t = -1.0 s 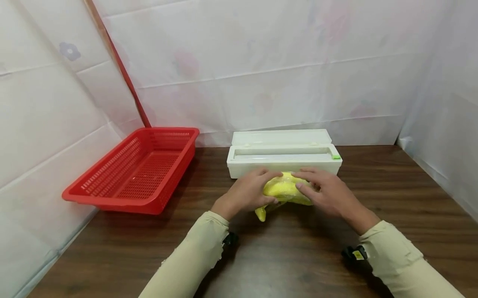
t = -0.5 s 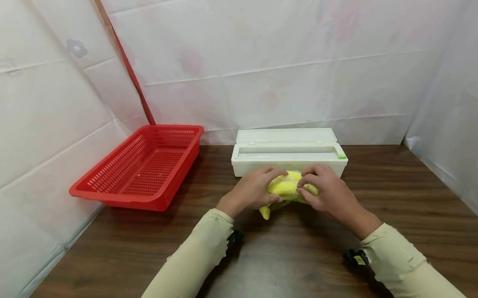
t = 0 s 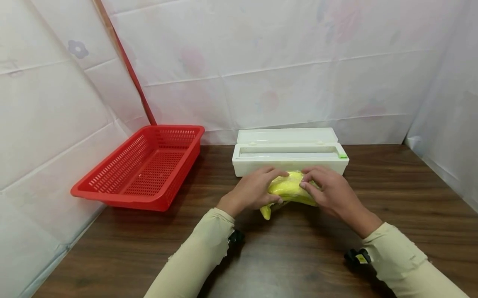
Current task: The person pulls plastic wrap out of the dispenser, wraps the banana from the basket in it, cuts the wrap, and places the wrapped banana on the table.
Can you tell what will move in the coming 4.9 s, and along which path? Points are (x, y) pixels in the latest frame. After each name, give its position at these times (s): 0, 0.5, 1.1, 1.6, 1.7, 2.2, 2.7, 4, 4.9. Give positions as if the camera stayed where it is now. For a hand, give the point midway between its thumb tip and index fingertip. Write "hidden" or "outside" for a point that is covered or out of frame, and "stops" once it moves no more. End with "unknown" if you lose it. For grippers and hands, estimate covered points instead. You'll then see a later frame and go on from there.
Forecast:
clear plastic wrap sheet: (296, 181) (298, 183) (303, 184) stops
left hand: (280, 189) (282, 189) (285, 189) (282, 189) (281, 190) (281, 192) (281, 192) (280, 186) (270, 184)
right hand: (298, 186) (301, 182) (305, 180) (307, 180) (307, 180) (310, 176) (310, 178) (310, 178) (314, 179)

